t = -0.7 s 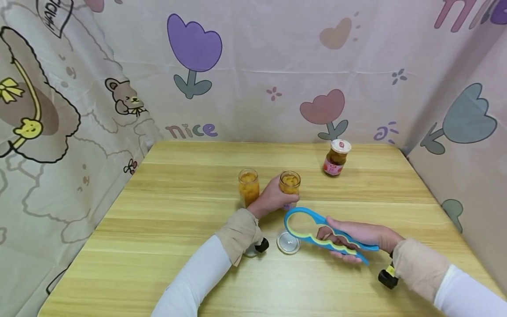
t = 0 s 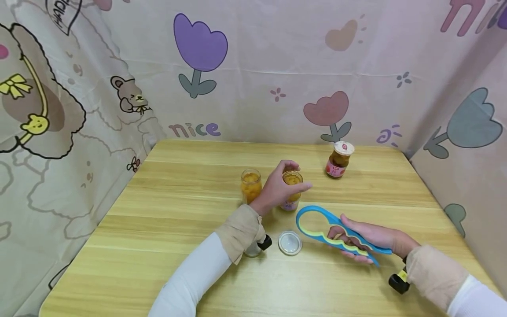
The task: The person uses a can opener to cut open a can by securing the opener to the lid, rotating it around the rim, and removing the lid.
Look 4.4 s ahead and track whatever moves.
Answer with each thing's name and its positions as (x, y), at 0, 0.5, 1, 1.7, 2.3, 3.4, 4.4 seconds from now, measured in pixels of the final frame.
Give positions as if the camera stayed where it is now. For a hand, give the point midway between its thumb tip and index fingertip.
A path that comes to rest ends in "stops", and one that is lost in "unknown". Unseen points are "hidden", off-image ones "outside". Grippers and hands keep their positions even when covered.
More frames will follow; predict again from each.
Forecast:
blue and yellow jar opener: (338, 234) (349, 227) (367, 214) (386, 207) (388, 209) (391, 210) (379, 200)
dark jam jar with pink label: (338, 162) (338, 162) (338, 162) (338, 162) (338, 162) (336, 167) (326, 179)
white jar lid with red logo: (344, 148) (344, 148) (344, 148) (344, 148) (344, 147) (341, 153) (331, 165)
left hand: (301, 175) (319, 168) (346, 184) (340, 181) (335, 166) (340, 159) (332, 171)
right hand: (334, 233) (344, 225) (362, 210) (384, 209) (383, 207) (386, 206) (374, 196)

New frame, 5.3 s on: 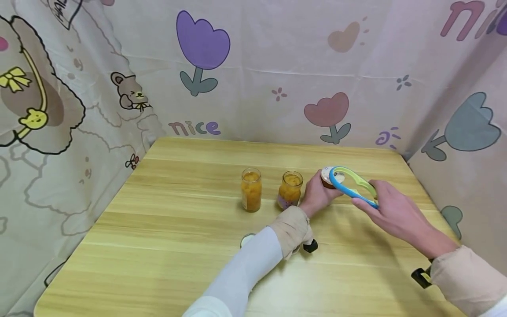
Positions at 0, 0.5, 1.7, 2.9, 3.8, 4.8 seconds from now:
left hand: (335, 184) (337, 187) (335, 190) (335, 191) (337, 195) (338, 198)
right hand: (361, 194) (354, 192) (349, 194) (349, 196) (350, 190) (353, 190)

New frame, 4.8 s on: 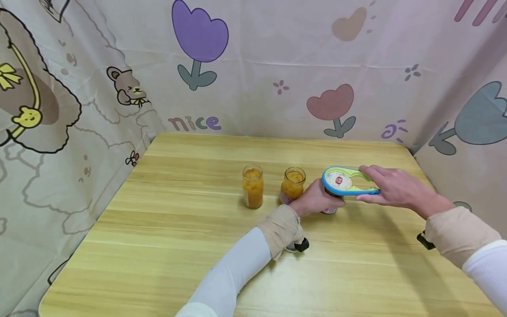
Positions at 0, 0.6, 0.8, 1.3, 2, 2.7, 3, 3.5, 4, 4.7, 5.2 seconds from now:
blue and yellow jar opener: (360, 182) (362, 182) (365, 180) (383, 182) (383, 208) (367, 233) (364, 239) (358, 245) stops
white jar lid with red logo: (338, 180) (339, 181) (341, 178) (361, 175) (364, 199) (345, 229) (338, 230) (330, 236) stops
right hand: (358, 187) (360, 187) (362, 185) (378, 186) (382, 213) (370, 243) (361, 239) (358, 248) (359, 257) stops

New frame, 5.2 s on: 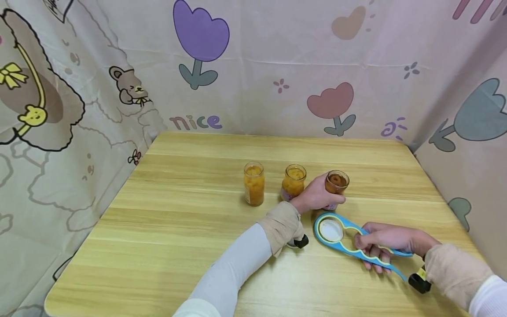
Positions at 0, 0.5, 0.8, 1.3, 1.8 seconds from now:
blue and yellow jar opener: (358, 240) (362, 241) (376, 239) (400, 225) (399, 220)
left hand: (341, 192) (341, 192) (341, 186) (340, 175) (340, 159)
right hand: (360, 256) (366, 254) (372, 255) (394, 232) (397, 224)

